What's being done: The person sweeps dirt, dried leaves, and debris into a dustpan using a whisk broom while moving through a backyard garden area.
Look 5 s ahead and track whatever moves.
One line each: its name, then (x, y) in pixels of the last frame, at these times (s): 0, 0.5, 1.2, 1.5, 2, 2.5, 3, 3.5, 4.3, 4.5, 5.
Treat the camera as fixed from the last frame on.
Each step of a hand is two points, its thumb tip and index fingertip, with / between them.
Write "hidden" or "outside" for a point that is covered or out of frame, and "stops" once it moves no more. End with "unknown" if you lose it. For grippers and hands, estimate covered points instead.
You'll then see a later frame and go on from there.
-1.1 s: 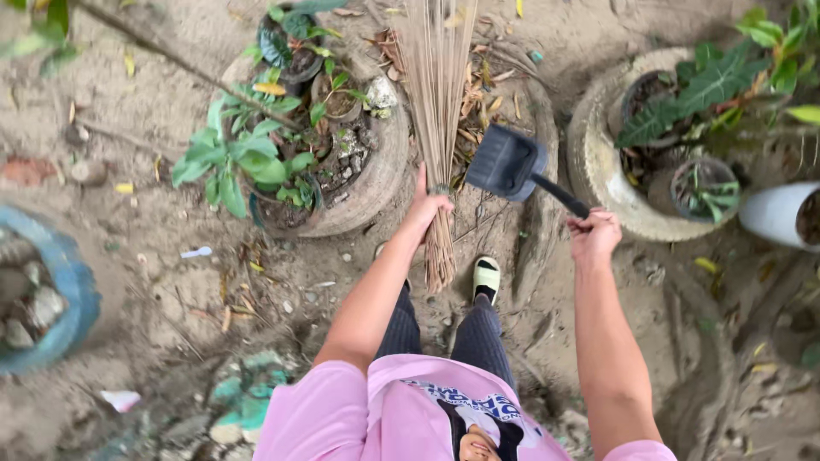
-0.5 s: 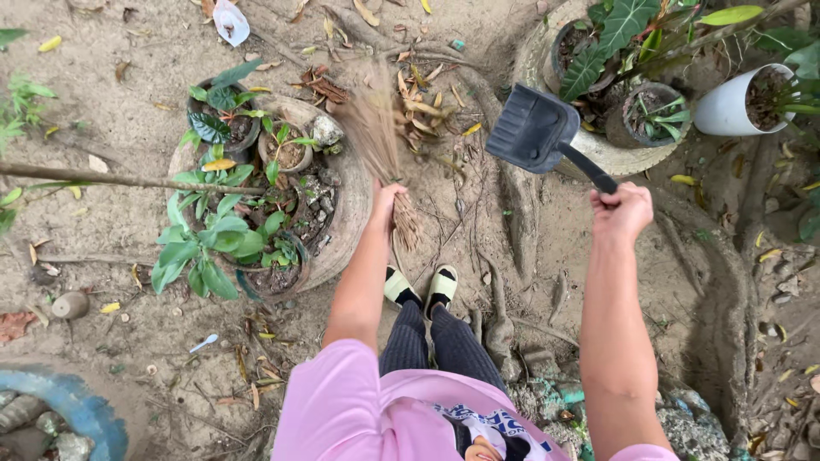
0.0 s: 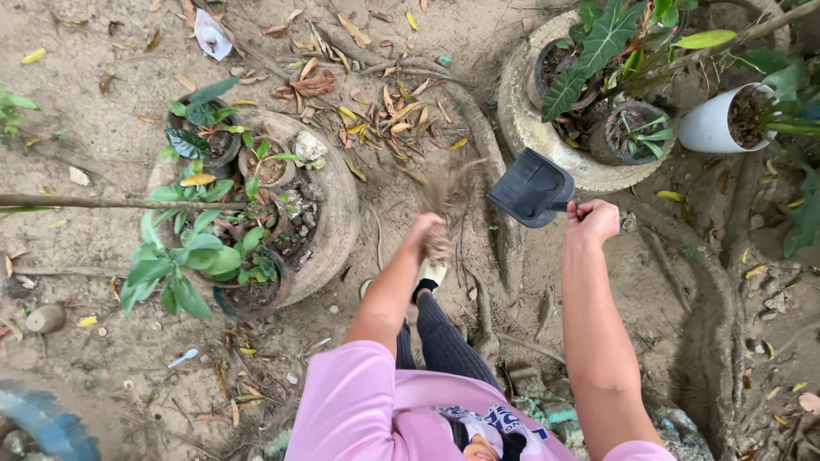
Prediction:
stick whisk broom: (438, 215) (475, 192) (429, 181) (436, 207) (435, 197) (443, 192) (378, 185) (437, 194) (421, 117) (481, 99) (443, 118)
black dustpan: (534, 190) (560, 165) (554, 192) (540, 205) (509, 192) (531, 212) (519, 192) (502, 187) (513, 129) (525, 100) (531, 98)
pile of dried leaves: (384, 115) (384, 115) (384, 115) (384, 115) (384, 115) (384, 115) (384, 115) (384, 115) (353, 14) outside outside
left hand: (448, 215)/(446, 213) (475, 198)/(474, 202) (435, 206)/(427, 192) (431, 211)/(430, 210) (443, 213)/(442, 216) (448, 214)/(445, 203) (395, 192)/(394, 186) (433, 195)/(428, 188) (435, 124)/(437, 126) (475, 107)/(483, 113) (451, 128)/(450, 129)
right hand: (590, 204)/(596, 206) (610, 201)/(617, 200) (585, 230)/(595, 230) (554, 235)/(560, 235) (546, 242)/(558, 241) (557, 251)/(569, 251) (554, 241)/(565, 239) (537, 222)/(542, 221) (565, 165)/(572, 163) (577, 136)/(584, 131) (584, 116)/(593, 113)

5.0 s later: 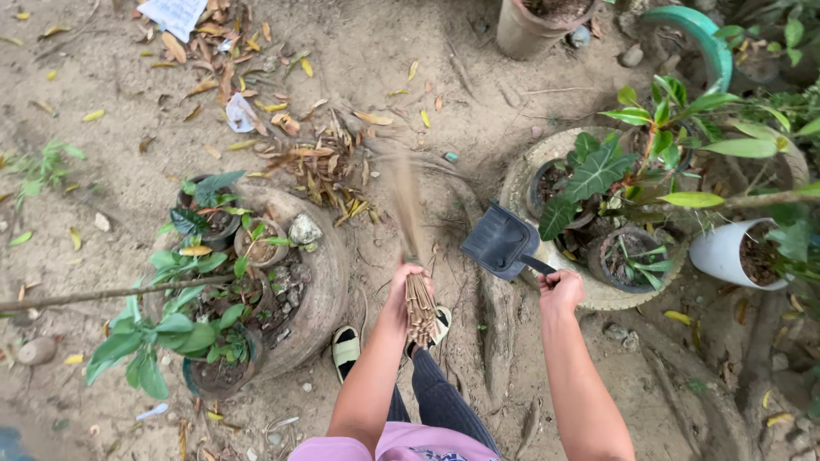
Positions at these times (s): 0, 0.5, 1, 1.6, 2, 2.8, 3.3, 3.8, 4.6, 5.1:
stick whisk broom: (413, 254) (323, 207) (334, 204) (300, 139) (429, 119) (445, 57) (430, 48) (342, 29) outside outside
black dustpan: (504, 245) (475, 238) (475, 218) (442, 160) (484, 100) (525, 48) (481, 38) (418, 5) outside outside
pile of dried leaves: (323, 164) (298, 154) (270, 157) (220, 92) (273, 143) (273, 143) (273, 143) (273, 143) (273, 143) outside
left hand: (418, 265)/(419, 263) (355, 236)/(328, 220) (347, 209)/(353, 212) (320, 148)/(324, 150) (429, 125)/(419, 118) (442, 49)/(448, 55) (431, 49)/(439, 52) (349, 27)/(338, 33) outside outside
right hand: (554, 273)/(563, 272) (538, 264)/(545, 259) (528, 237)/(535, 235) (504, 165)/(511, 164) (516, 125)/(526, 117) (559, 50)/(568, 44) (534, 30)/(538, 27) outside outside outside

